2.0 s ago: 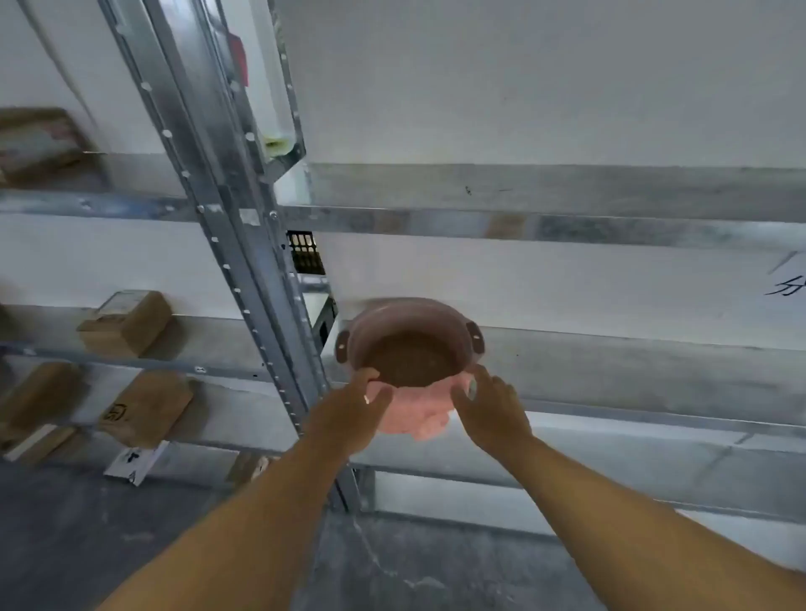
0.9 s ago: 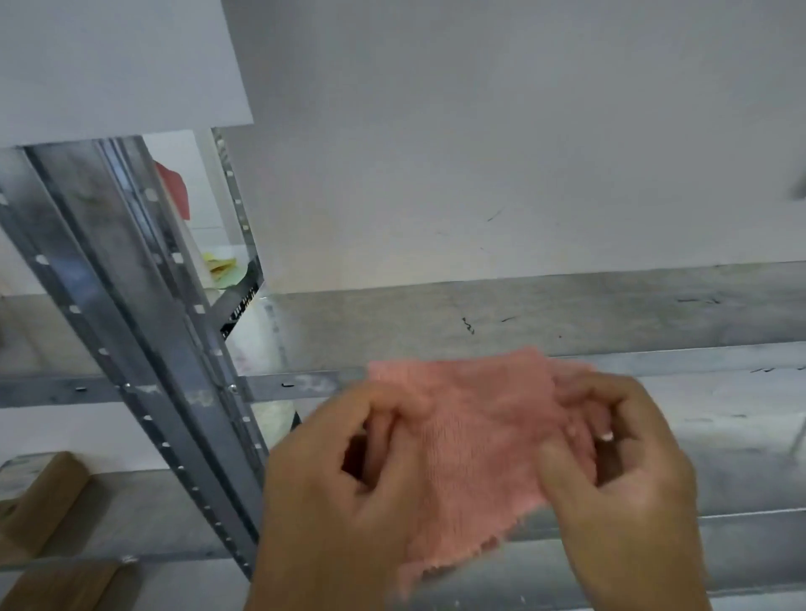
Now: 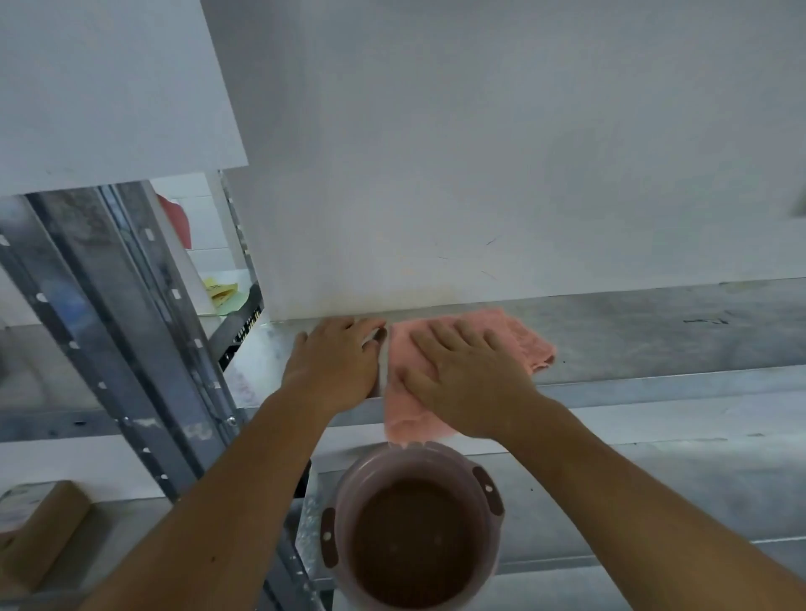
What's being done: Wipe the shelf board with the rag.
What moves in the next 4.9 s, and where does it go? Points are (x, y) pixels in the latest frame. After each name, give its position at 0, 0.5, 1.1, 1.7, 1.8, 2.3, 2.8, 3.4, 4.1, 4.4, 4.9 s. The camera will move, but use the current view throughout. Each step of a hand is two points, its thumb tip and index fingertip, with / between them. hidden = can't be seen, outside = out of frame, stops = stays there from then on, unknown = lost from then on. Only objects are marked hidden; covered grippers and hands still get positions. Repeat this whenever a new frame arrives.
pink rag: (456, 370) (469, 367) (465, 356) (529, 360) (561, 362) (607, 346) (641, 341) (674, 338) (735, 340) (738, 335) (771, 334)
left hand: (373, 334)/(383, 320) (378, 338)/(381, 318) (380, 340)/(381, 317) (429, 339)/(429, 321) (463, 339)/(462, 320) (544, 327)/(530, 308) (570, 323)/(556, 305) (577, 328)/(563, 309) (662, 326)/(626, 306) (683, 320)/(640, 302) (685, 320)/(643, 299)
right hand: (399, 362)/(414, 332) (405, 359)/(425, 322) (408, 343)/(428, 305) (477, 349)/(480, 315) (512, 350)/(503, 322) (560, 327)/(548, 300) (601, 326)/(574, 298) (661, 323)/(600, 306) (696, 326)/(650, 305) (702, 317)/(659, 290) (735, 319)/(686, 299)

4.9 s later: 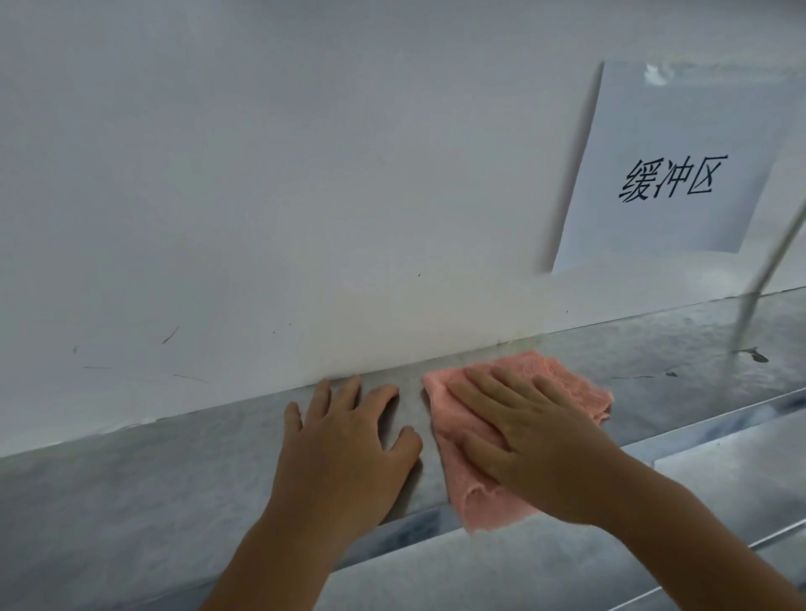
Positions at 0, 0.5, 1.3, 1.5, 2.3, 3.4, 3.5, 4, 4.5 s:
pink rag: (508, 430) (456, 446) (570, 402) (593, 396) hidden (677, 377) (704, 370) (698, 364) (722, 361)
left hand: (409, 425)/(396, 383) (362, 412)/(375, 379) (501, 426)/(465, 379) (531, 418)/(492, 371) (544, 392)/(505, 363) (627, 378)/(578, 364) (641, 383)/(592, 366) (658, 373)/(617, 365) (668, 366)/(607, 346)
right hand: (455, 424)/(441, 379) (402, 461)/(388, 398) (536, 402)/(511, 350) (554, 396)/(530, 344) unknown

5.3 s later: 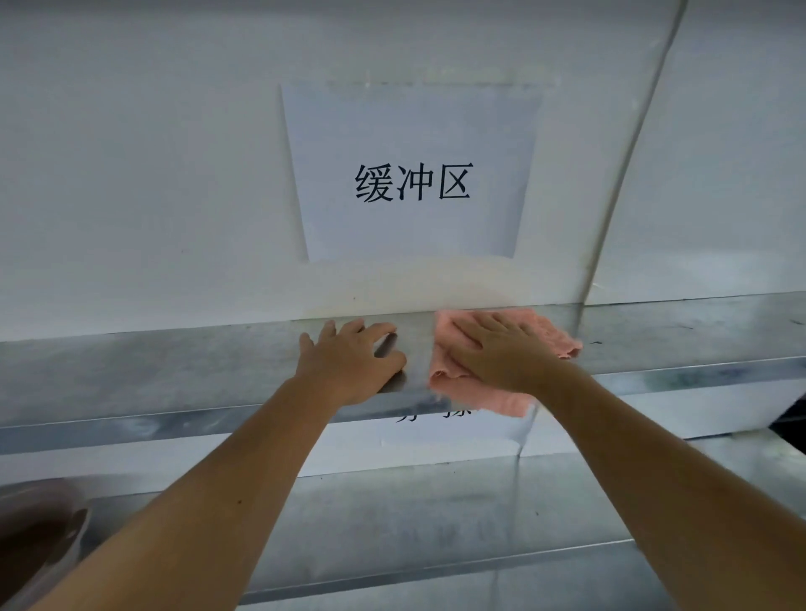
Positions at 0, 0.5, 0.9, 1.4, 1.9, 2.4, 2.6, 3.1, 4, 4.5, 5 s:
pink rag: (497, 355) (582, 365) (584, 354) (590, 347) (668, 343) (688, 342) (683, 341) (706, 348) outside outside outside
left hand: (399, 351)/(392, 327) (499, 352)/(487, 328) (535, 337)/(509, 322) (526, 341)/(506, 318) (526, 345)/(510, 322) (601, 337)/(576, 320) (636, 328)/(596, 314) (654, 328)/(608, 310) (740, 335)/(701, 322) (753, 331)/(710, 319) (747, 333)/(716, 320)
right hand: (435, 369)/(446, 321) (533, 340)/(526, 325) (541, 338)/(532, 315) (547, 337)/(529, 313) (620, 345)/(588, 320) (649, 333)/(616, 312) (649, 328)/(618, 306) (680, 335)/(632, 315) (803, 309)/(748, 306) outside/(755, 321) outside/(768, 311)

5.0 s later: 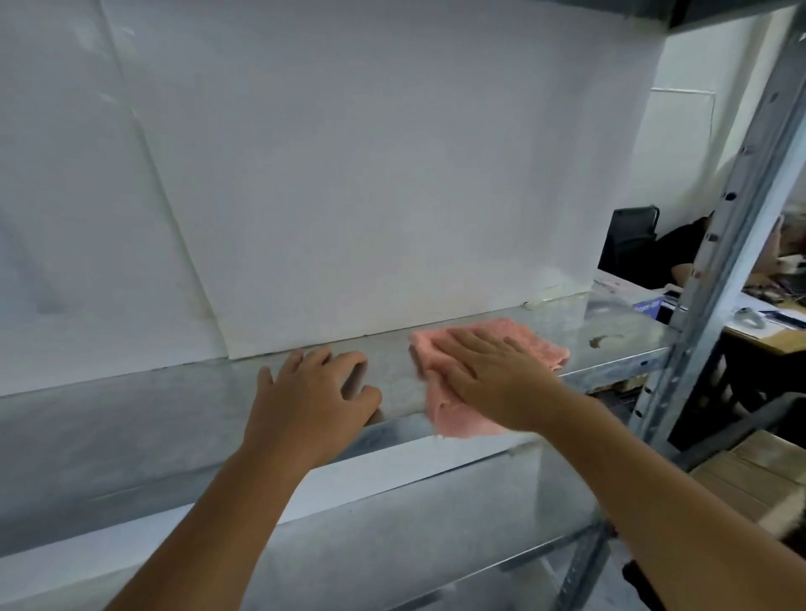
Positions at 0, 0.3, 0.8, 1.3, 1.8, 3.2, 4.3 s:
pink rag: (484, 373) (564, 351) (572, 354) (595, 334) (613, 340) (574, 352) (605, 349)
left hand: (368, 385)/(364, 364) (426, 369)/(419, 353) (491, 353)/(478, 332) stops
right hand: (444, 372)/(433, 343) (525, 348)/(503, 325) (549, 352)/(534, 353) (571, 349)/(536, 320) (589, 355)/(562, 323) (530, 360)/(515, 341) (548, 361)/(565, 360)

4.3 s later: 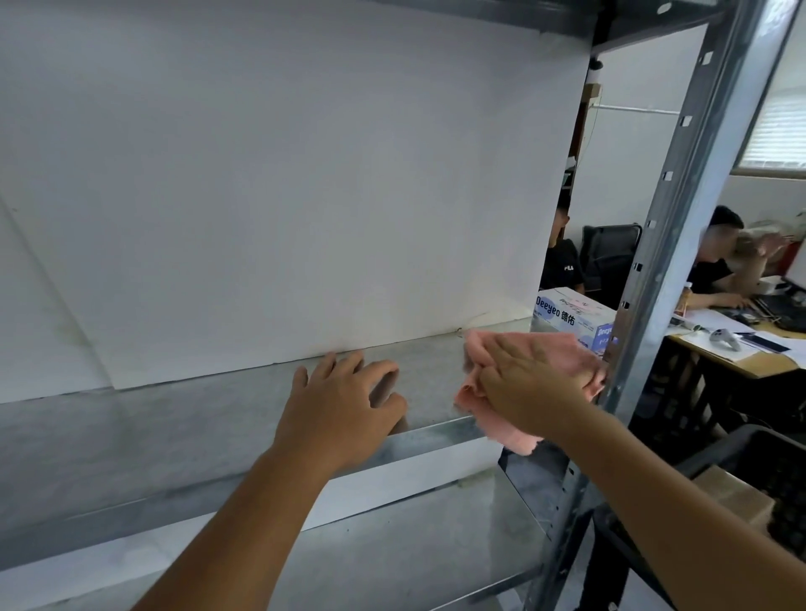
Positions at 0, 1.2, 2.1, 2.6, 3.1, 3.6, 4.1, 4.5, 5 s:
pink rag: (529, 383) (524, 381) (537, 379) (434, 402) (399, 404) (343, 420) (230, 441) (97, 477) outside
left hand: (395, 389)/(394, 361) (400, 397)/(397, 368) (397, 393)/(396, 364) (335, 414)/(336, 380) (290, 432)/(292, 392) (223, 442)/(235, 399) (18, 480)/(73, 427) outside outside
right hand: (460, 398)/(495, 392) (486, 378)/(498, 383) (492, 372)/(507, 368) (392, 394)/(387, 352) (354, 400)/(353, 370) (283, 408)/(293, 368) (177, 429)/(185, 381) outside/(96, 405) outside

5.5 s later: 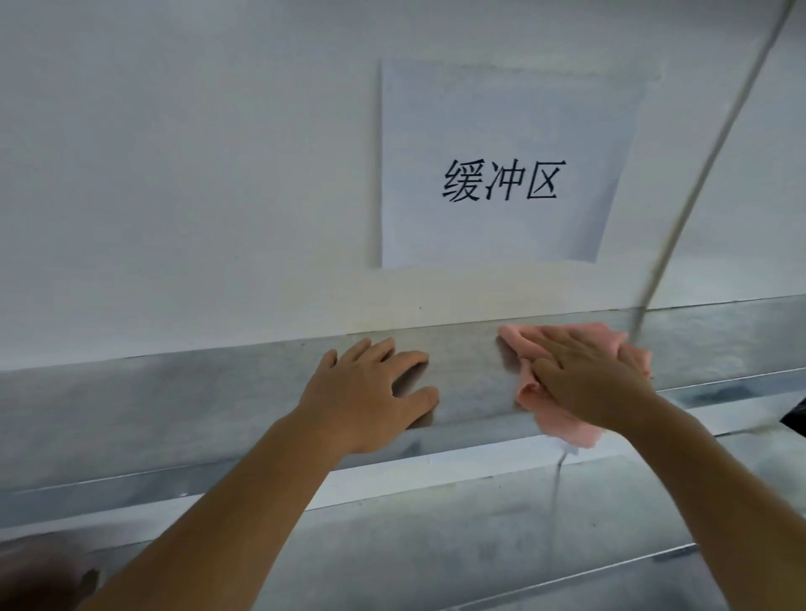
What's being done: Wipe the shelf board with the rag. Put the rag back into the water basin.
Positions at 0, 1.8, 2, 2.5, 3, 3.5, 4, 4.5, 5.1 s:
pink rag: (574, 377) (128, 429) (123, 433) outside outside outside outside outside outside
left hand: (435, 386)/(427, 353) outside/(44, 385) outside outside outside outside outside outside outside
right hand: (512, 373)/(500, 330) (55, 411)/(88, 374) (28, 417)/(100, 376) outside outside outside outside outside outside

